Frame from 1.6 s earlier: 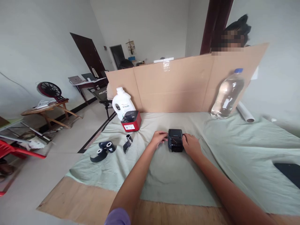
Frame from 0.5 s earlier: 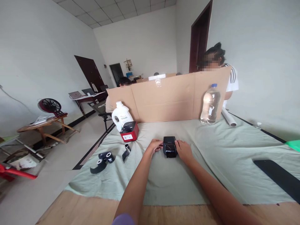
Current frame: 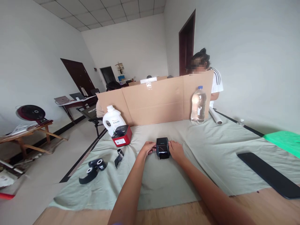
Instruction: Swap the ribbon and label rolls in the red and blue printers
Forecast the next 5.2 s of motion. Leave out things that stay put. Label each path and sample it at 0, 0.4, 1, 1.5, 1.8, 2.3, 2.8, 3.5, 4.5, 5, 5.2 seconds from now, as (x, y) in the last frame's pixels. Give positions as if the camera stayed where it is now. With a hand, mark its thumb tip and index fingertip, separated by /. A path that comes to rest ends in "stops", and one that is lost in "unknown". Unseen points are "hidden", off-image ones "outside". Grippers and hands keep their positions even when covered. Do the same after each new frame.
black ribbon roll with white core: hidden hidden hidden hidden hidden hidden (162, 144) (162, 144) (161, 140) (125, 148) (108, 152)
left hand: (158, 144)/(156, 146) (158, 144)/(157, 145) (158, 142)/(156, 145) (156, 144)/(156, 145) (154, 145)/(157, 141) (155, 144)/(157, 141) (157, 141)/(156, 137) (155, 142)/(157, 139) (159, 141)/(160, 137) unknown

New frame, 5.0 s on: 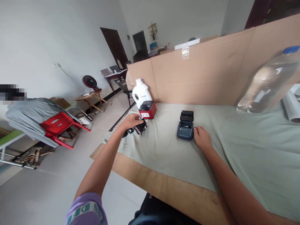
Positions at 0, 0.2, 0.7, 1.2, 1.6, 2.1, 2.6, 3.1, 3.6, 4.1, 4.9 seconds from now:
black ribbon roll with white core: (148, 122) (134, 121) (137, 125) stops
black ribbon roll with white core: (144, 125) (144, 125) (144, 125) (144, 124) (176, 123) (180, 126) (180, 127) (183, 125) (184, 128) hidden hidden
right hand: (195, 129)/(193, 130) (195, 129)/(193, 130) (195, 129)/(193, 130) (195, 129)/(193, 130) (186, 124)/(184, 123) (178, 130)/(186, 121) (187, 127)/(184, 122) (187, 124)/(184, 122) (189, 120)/(188, 116) (186, 126)/(186, 120) (186, 126)/(183, 120)

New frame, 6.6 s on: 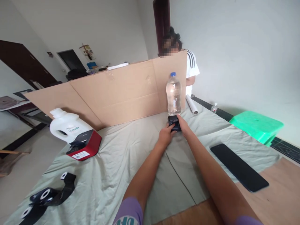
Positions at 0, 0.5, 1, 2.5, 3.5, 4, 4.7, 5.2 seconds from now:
red printer with black lid: (85, 146) (85, 146) (85, 143) (131, 158) stops
black ribbon roll with white core: hidden hidden hidden hidden hidden (125, 151) (130, 149) (101, 146)
left hand: (177, 131)/(175, 123) (95, 137)/(95, 131) (72, 149)/(75, 148) (110, 172)/(113, 163) (112, 166)/(114, 171) (110, 169)/(116, 165) (112, 168)/(117, 163) (113, 168)/(117, 163)

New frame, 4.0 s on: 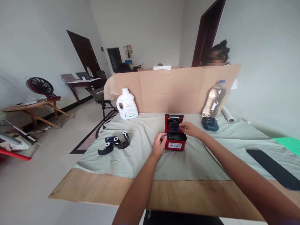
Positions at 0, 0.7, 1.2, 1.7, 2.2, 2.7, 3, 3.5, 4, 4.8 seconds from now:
black ribbon roll with white core: (126, 136) (126, 136) (126, 136) (126, 136) (126, 136) (126, 136) (126, 136) (126, 136) (125, 134) (177, 127)
black ribbon roll with white core: (174, 128) (173, 130) (159, 119) (131, 120) (123, 126) (121, 132) (121, 130) (120, 133) stops
left hand: (165, 135)/(167, 135) (166, 136)/(167, 134) (166, 136)/(167, 134) (169, 137)/(169, 133) (167, 137)/(167, 131) (167, 138)/(167, 132) (167, 138)/(167, 132) (171, 141)/(168, 132) stops
right hand: (178, 129)/(175, 131) (173, 133)/(172, 133) (158, 119)/(156, 116) (131, 120)/(131, 118) (123, 125)/(121, 121) (119, 131)/(119, 130) (121, 128)/(120, 128) (121, 132)/(120, 128) (127, 135)/(124, 133) (176, 127)/(173, 125)

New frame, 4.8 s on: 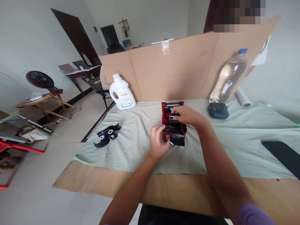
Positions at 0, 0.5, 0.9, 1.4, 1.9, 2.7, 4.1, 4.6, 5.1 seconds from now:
red printer with black lid: (174, 124) (174, 126) (173, 127) (174, 125) (174, 126) (174, 126) (128, 107) (130, 109) (132, 111)
black ribbon roll with white core: (175, 119) (172, 117) (172, 122) (173, 125) hidden hidden hidden hidden hidden
left hand: (168, 137)/(165, 128) (171, 138)/(177, 133) (171, 137)/(176, 132) (167, 138)/(175, 131) (166, 137)/(175, 131) (167, 133)/(166, 123) (126, 113)/(124, 107) (124, 113)/(121, 107) (137, 107)/(126, 104)
right hand: (174, 118)/(171, 116) (172, 118)/(168, 118) (174, 120)/(170, 120) (180, 102)/(177, 102) (183, 121)/(182, 113) (183, 123)/(183, 114) (131, 113)/(132, 102) (192, 124)/(192, 119) unknown

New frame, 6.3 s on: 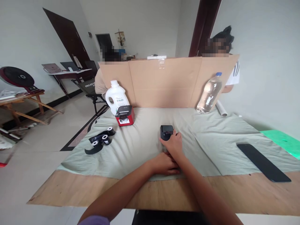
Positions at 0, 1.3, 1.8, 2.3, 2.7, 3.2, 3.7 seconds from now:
black ribbon roll with white core: hidden hidden hidden (167, 129) (167, 129) (166, 130) (128, 131)
right hand: (162, 137)/(175, 129) (168, 144)/(172, 130) stops

